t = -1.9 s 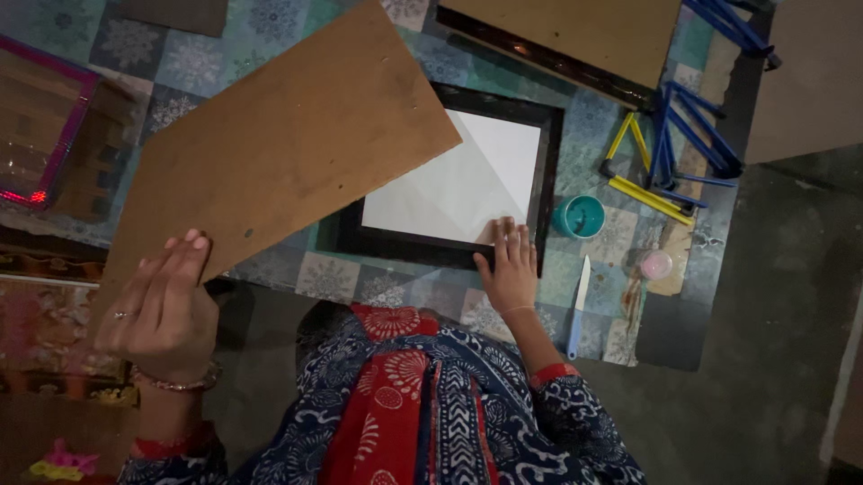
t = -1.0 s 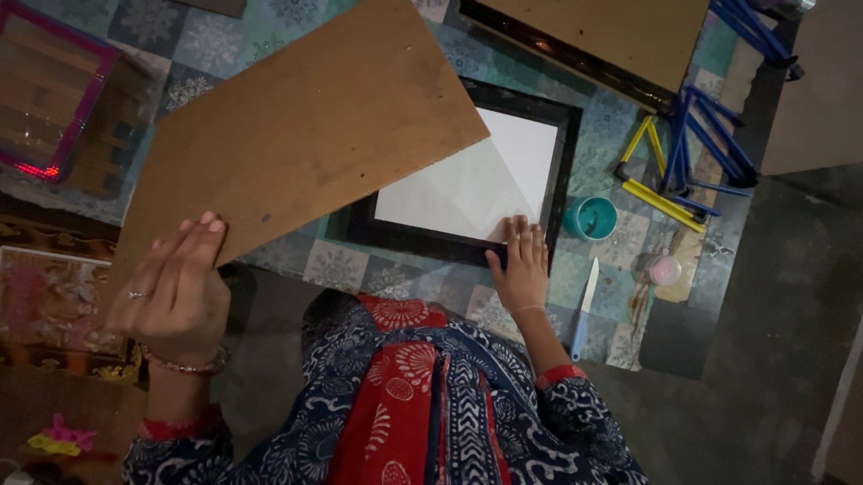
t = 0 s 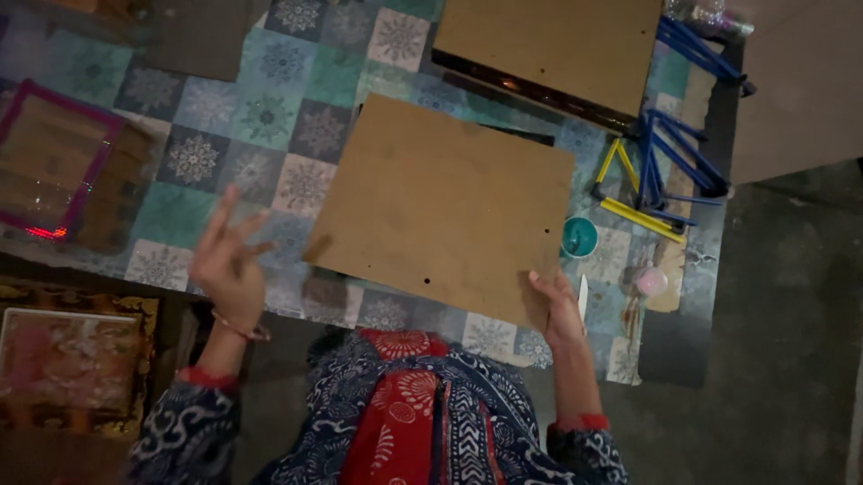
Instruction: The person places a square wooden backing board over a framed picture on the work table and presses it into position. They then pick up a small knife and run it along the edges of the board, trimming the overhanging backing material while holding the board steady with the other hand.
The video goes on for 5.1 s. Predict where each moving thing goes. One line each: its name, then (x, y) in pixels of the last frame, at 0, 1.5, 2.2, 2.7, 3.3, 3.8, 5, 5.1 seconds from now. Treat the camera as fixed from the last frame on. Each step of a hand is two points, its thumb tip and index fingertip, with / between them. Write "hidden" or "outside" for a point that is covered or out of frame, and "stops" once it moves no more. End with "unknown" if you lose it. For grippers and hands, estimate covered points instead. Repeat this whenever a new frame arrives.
small teal cup: (578, 237) (578, 237) (578, 237) (578, 237) (578, 237) (582, 231) (587, 228) (599, 231)
left hand: (243, 237)/(261, 212) (344, 230)/(337, 220) (344, 235)/(336, 221) (365, 235)/(373, 196) (430, 226)/(430, 193) (595, 241)/(588, 220) (577, 213)/(572, 203) (575, 218)/(570, 208)
right hand: (533, 277)/(533, 254) (525, 247)/(545, 224) (510, 237)/(544, 218) (515, 231)/(533, 220) (601, 228)/(601, 221) (560, 241)/(563, 228) (578, 247)/(615, 210) (587, 251)/(622, 212)

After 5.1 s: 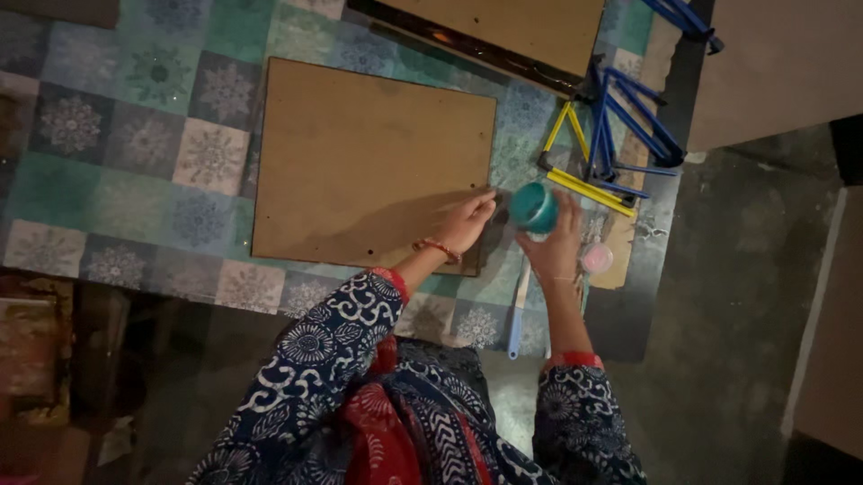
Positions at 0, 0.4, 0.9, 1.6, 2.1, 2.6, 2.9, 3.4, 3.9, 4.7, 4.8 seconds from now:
small teal cup: (533, 209) (540, 211) (543, 205) (545, 199) (544, 203) (564, 208) (570, 219) stops
left hand: (500, 197)/(500, 184) (506, 207)/(503, 186) (505, 212)/(503, 193) (486, 201)/(493, 178) (484, 200)/(491, 178) (480, 202)/(489, 179) (472, 202)/(480, 180) (393, 233)/(395, 213) (376, 211)/(388, 202) (418, 99)/(426, 104) (421, 82)/(432, 86)
right hand: (517, 232)/(553, 190) (530, 233)/(563, 193) (534, 228)/(568, 187) (532, 222)/(570, 185) (534, 223)/(570, 186) (540, 222)/(593, 198) (545, 231)/(604, 219) (508, 195)/(506, 192) (478, 181)/(484, 172) (420, 94)/(422, 83) (420, 88)/(419, 77)

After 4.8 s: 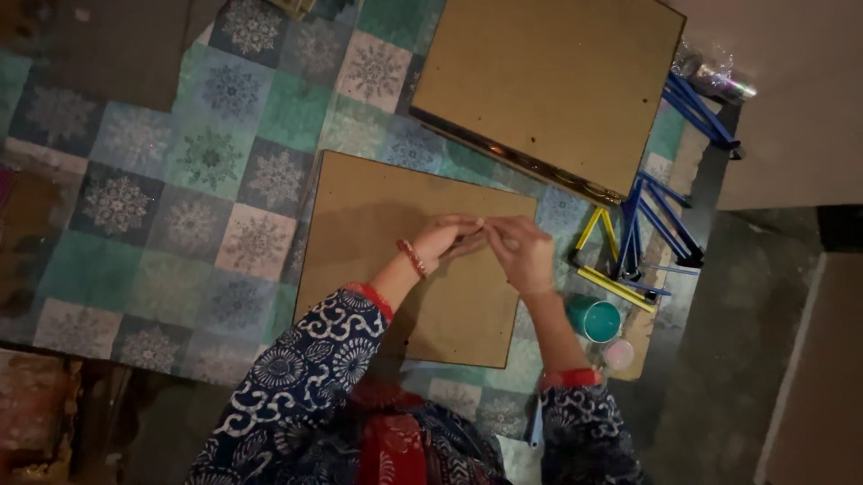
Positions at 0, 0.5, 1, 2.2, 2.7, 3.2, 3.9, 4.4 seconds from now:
left hand: (487, 216)/(495, 217) (478, 196)/(482, 190) (467, 239)/(465, 183) (467, 240)/(463, 183) (469, 239)/(466, 182) (476, 241)/(474, 184) (485, 272)/(494, 274) (514, 255)/(514, 263)
right hand: (488, 229)/(489, 219) (492, 200)/(498, 192) (480, 199)/(482, 192) (486, 211)/(480, 204) (490, 215)/(481, 194) (552, 273)/(555, 263) (488, 287)/(495, 279) (509, 270)/(513, 262)

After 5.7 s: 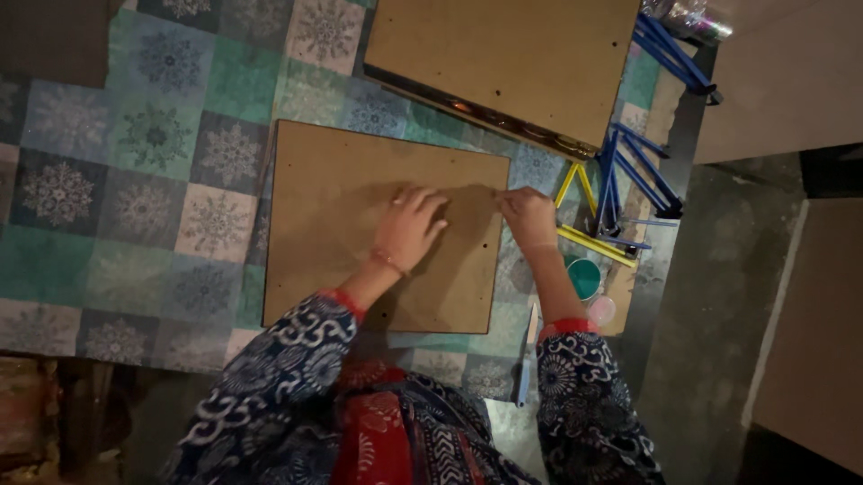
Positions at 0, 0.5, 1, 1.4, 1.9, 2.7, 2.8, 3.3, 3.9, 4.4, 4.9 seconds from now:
left hand: (446, 224)/(446, 196) (409, 227)/(414, 195) (399, 230)/(424, 204) (409, 232)/(427, 207) (431, 235)/(448, 216) (402, 255)/(414, 236) (410, 260)/(420, 240) (463, 285)/(464, 290) (432, 331)/(440, 332) (393, 300)/(404, 298) (347, 289)/(359, 283)
right hand: (499, 198)/(498, 191) (491, 193)/(492, 189) (493, 192)/(492, 193) (501, 186)/(491, 188) (522, 204)/(526, 192) (520, 267)/(522, 260) (525, 267)/(524, 261) (471, 302)/(481, 295) (442, 345)/(447, 337) (434, 345)/(441, 338) (384, 337)/(386, 327)

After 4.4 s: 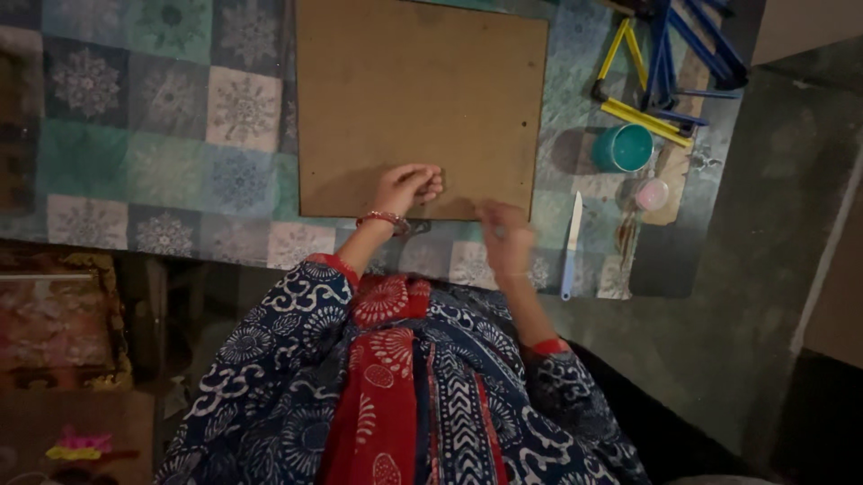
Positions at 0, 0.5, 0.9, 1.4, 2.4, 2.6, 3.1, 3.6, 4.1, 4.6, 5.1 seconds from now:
left hand: (432, 161)/(443, 163) (384, 152)/(395, 149) (393, 152)/(405, 150) (391, 155)/(400, 153) (396, 152)/(403, 149) stops
right hand: (478, 212)/(484, 204) (426, 199)/(427, 188) (418, 191)/(421, 190) (525, 188)/(528, 180) (533, 181)/(531, 181) (536, 189)/(532, 183) (530, 181)/(539, 175) (524, 185)/(536, 176) (532, 180)/(536, 178) (644, 156)/(640, 149) (629, 123)/(625, 121)

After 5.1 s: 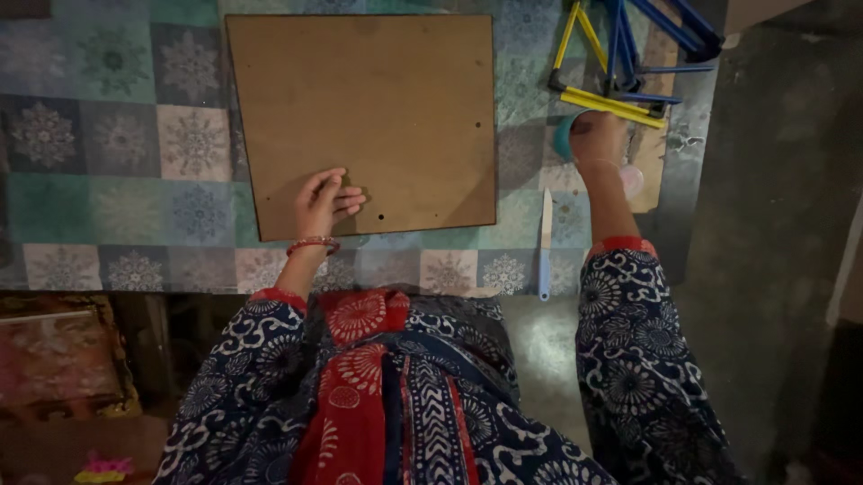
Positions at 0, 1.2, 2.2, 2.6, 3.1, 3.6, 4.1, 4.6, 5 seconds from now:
left hand: (335, 170)/(343, 166) (331, 180)/(342, 173) (184, 242)/(196, 230) (171, 236)/(186, 225) (171, 236)/(187, 225) (184, 234)/(197, 222) (177, 217)/(190, 205) (198, 196)/(205, 185) (206, 145)/(217, 135)
right hand: (576, 116)/(572, 113) (518, 150)/(518, 136) (201, 25)/(190, 12) (205, 19)/(197, 5) (201, 23)/(198, 7) (205, 25)/(203, 14) (216, 40)/(201, 15) (214, 25)/(214, 17) (301, 49)/(305, 24)

